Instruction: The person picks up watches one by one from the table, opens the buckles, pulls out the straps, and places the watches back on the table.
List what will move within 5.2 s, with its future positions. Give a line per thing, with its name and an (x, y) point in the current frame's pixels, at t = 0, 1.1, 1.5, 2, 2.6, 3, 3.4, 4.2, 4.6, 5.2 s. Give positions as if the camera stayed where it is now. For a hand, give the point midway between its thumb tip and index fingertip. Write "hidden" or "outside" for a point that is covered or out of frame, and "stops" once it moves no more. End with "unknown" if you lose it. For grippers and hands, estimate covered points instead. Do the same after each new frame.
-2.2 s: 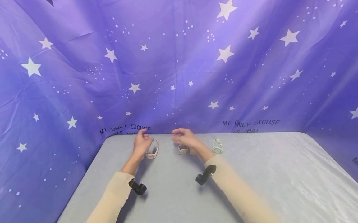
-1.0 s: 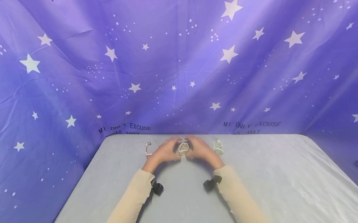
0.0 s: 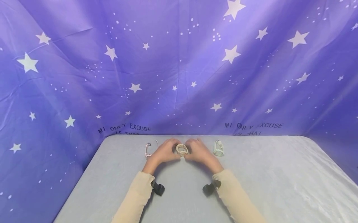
white strap watch: (182, 150) (181, 147) (181, 139) (186, 135) (192, 132) (192, 134) (193, 137) stops
left hand: (183, 152) (182, 148) (181, 141) (185, 134) (191, 132) (192, 133) (196, 136) stops
right hand: (188, 153) (186, 149) (187, 140) (192, 134) (195, 131) stops

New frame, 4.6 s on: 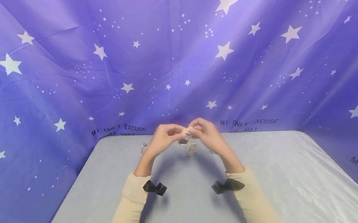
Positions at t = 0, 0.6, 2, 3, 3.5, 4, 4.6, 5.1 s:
right hand: (191, 130) (192, 130) (191, 128) (192, 128) (193, 126) (196, 124) stops

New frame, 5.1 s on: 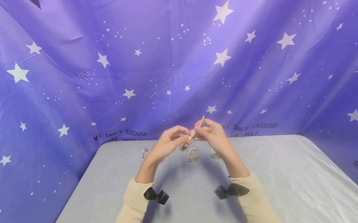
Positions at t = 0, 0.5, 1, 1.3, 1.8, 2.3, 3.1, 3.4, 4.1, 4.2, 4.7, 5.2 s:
left hand: (191, 137) (189, 135) (188, 134) (187, 133) (189, 134) (188, 135) (186, 134) (185, 133) (185, 132) (184, 131) (183, 129) (185, 133)
right hand: (197, 128) (196, 128) (196, 128) (193, 129) (192, 134) (193, 136) (188, 138) (189, 137) (189, 134) (189, 134) (190, 134) (191, 132)

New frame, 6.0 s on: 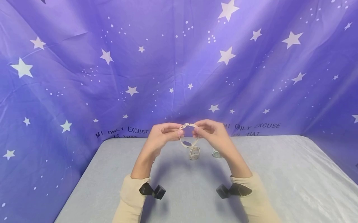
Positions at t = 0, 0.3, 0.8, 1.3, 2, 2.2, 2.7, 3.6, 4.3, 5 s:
white strap watch: (189, 138) (187, 141) (188, 138) (188, 132) (181, 133) (179, 134) (173, 143) (172, 154) (169, 158) (169, 157)
left hand: (185, 131) (182, 128) (182, 125) (180, 122) (173, 117) (171, 119) (169, 130) (166, 144) (166, 149) (167, 149)
right hand: (197, 128) (201, 125) (205, 119) (205, 116) (199, 115) (196, 116) (185, 124) (180, 139) (176, 145) (175, 148)

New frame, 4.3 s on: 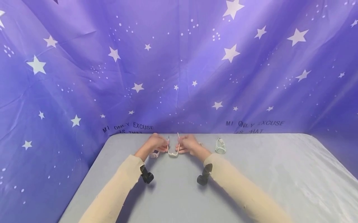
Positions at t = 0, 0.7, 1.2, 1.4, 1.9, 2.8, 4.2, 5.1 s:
white strap watch: (173, 154) (173, 151) (173, 148) (173, 148) (172, 148) (173, 150) (176, 139) (176, 139)
left hand: (171, 144) (171, 145) (171, 145) (170, 144) (170, 145) (168, 143) (196, 150) (197, 150)
right hand: (181, 141) (179, 144) (179, 142) (179, 142) (179, 143) (179, 141) (203, 150) (203, 150)

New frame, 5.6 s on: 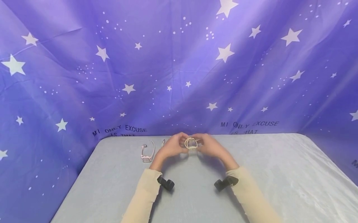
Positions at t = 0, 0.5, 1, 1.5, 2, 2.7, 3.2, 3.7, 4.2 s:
cream strap watch: (191, 144) (190, 133) (191, 128) (191, 126) (194, 126) (193, 128) (193, 134) (194, 136) (193, 137)
left hand: (191, 146) (190, 135) (191, 130) (192, 127) (192, 129) (191, 127) (197, 132) stops
right hand: (194, 143) (197, 132) (199, 125) (199, 126) (202, 126) (202, 127) (197, 127) stops

